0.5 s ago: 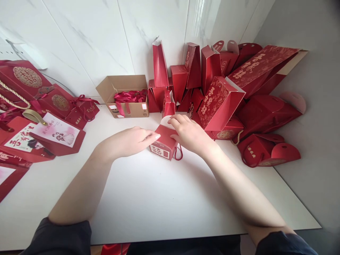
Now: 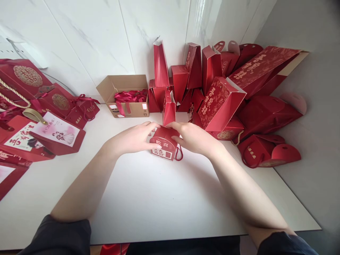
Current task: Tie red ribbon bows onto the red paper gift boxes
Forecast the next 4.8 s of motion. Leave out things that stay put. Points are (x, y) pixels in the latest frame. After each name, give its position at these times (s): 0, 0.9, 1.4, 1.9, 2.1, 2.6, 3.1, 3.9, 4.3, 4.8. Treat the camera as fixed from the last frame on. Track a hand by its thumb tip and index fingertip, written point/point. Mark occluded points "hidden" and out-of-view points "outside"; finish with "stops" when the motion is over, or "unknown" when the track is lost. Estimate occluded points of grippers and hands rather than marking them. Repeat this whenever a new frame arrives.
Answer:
red satin ribbon: hidden hidden hidden hidden (120, 97) (155, 126) (155, 126) (198, 126) (231, 134) (245, 144)
left hand: (161, 145)/(160, 132) (165, 143)/(161, 126) (169, 155)/(167, 125) (119, 109)/(123, 112) (107, 96)/(116, 99) (155, 156)/(169, 150) (164, 139)/(168, 136) (182, 156)/(186, 160) (180, 184)/(185, 195) (176, 208)/(168, 224)
right hand: (174, 137)/(166, 130) (167, 142)/(164, 128) (165, 144)/(166, 126) (164, 141)/(167, 126) (166, 141)/(166, 129) (167, 137)/(153, 137) (217, 99)/(195, 108) (265, 71)/(232, 82) (316, 59)/(274, 73) outside/(330, 73)

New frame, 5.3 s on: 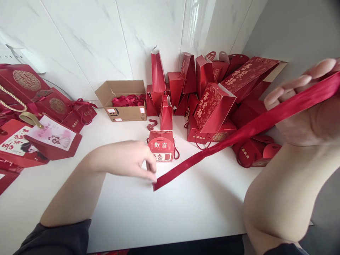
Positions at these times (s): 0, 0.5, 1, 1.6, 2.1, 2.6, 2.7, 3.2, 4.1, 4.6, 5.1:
red satin ribbon: (244, 133) (229, 153) (205, 166) (204, 169) (204, 171) (205, 171) (205, 172) (206, 172) (199, 166) (194, 165) (193, 163)
left hand: (158, 176)/(153, 177) (162, 143)/(158, 145) (166, 143)/(165, 145) (166, 145)/(165, 145) (162, 145)/(168, 138) (161, 145)/(168, 141) (161, 145)/(168, 141) (159, 145)/(168, 142) (159, 133)/(156, 139) (157, 135)/(159, 131) (154, 133)/(158, 129)
right hand: outside (271, 69)/(223, 119) (180, 132)/(180, 133) (170, 135)/(171, 134) (172, 136)/(171, 136) (175, 135)/(173, 134) (174, 134)/(173, 133) (171, 136)/(170, 135) (166, 131)/(165, 137) (163, 130)/(172, 139) (160, 140)/(171, 145)

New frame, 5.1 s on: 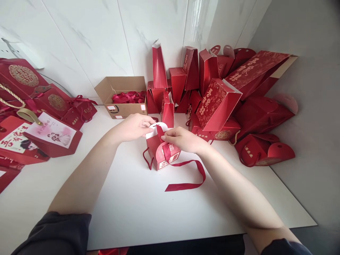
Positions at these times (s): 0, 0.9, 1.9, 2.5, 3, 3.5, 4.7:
small red gift box with cord handles: (163, 149) (162, 149) (160, 149) (152, 150) (157, 154) (177, 152) (165, 161)
red satin ribbon: (195, 162) (196, 162) (173, 161) (163, 145) (157, 142) (176, 139) (170, 142)
left hand: (155, 130)/(160, 127) (160, 125)/(160, 129) (127, 93)/(125, 100) (120, 93)/(119, 103) (113, 109)/(115, 88) (137, 101)/(136, 96) (176, 87)/(174, 66)
right hand: (162, 138)/(173, 143) (161, 138)/(174, 142) (171, 156)/(177, 156) (167, 149)/(172, 149) (189, 143)/(184, 137) (232, 113)/(219, 117) (192, 107)/(204, 73)

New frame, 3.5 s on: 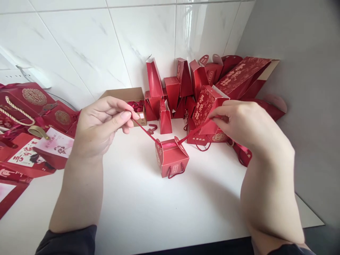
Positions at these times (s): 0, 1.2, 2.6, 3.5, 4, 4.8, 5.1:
small red gift box with cord handles: (172, 158) (157, 167) (160, 168) (160, 168) (160, 168) (162, 168) (165, 169)
red satin ribbon: (170, 146) (162, 150) (165, 147) (167, 147) (169, 143) (175, 136) (191, 129)
left hand: (132, 116)/(131, 111) (159, 106)/(154, 92) (182, 133)/(174, 129) (182, 126)/(175, 131) (180, 123)/(174, 129) (158, 171)/(179, 137) (171, 176)/(182, 150)
right hand: (221, 118)/(210, 122) (182, 116)/(190, 86) (180, 122)/(184, 124) (178, 121)/(186, 118) (189, 106)/(187, 115) (187, 113)/(187, 125) (205, 103)/(197, 111)

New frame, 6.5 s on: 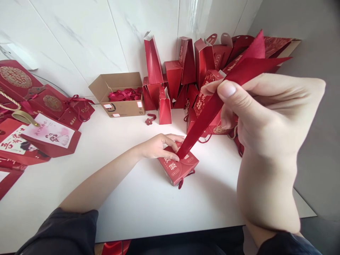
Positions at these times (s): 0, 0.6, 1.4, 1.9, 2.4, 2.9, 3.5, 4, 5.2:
small red gift box with cord handles: (178, 164) (171, 161) stops
red satin ribbon: (206, 115) (209, 116) (174, 145) (175, 145) (176, 143) (175, 149) (175, 145) (157, 138) (172, 141)
left hand: (179, 163)/(182, 157) (174, 161)/(175, 162) (172, 162)/(173, 159) (173, 159)/(174, 156) (172, 159)/(175, 157) (173, 159)/(172, 158) (173, 159)/(174, 157) (172, 161)/(185, 146) (172, 161)/(176, 155)

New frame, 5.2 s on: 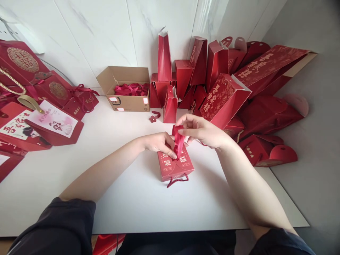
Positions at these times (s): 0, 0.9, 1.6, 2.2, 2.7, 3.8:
red satin ribbon: (178, 140) (186, 161) (182, 154) (179, 152) (178, 152) (180, 147)
left hand: (176, 160)/(180, 155) (175, 161)/(179, 157) (175, 160)/(179, 157) (174, 161)/(180, 156) (176, 159)/(179, 156) (179, 147)/(173, 150)
right hand: (178, 132)/(177, 126) (291, 166)/(267, 156) (184, 156)/(182, 151) (181, 156)/(174, 154) (183, 155)/(178, 156) (180, 145)/(177, 148)

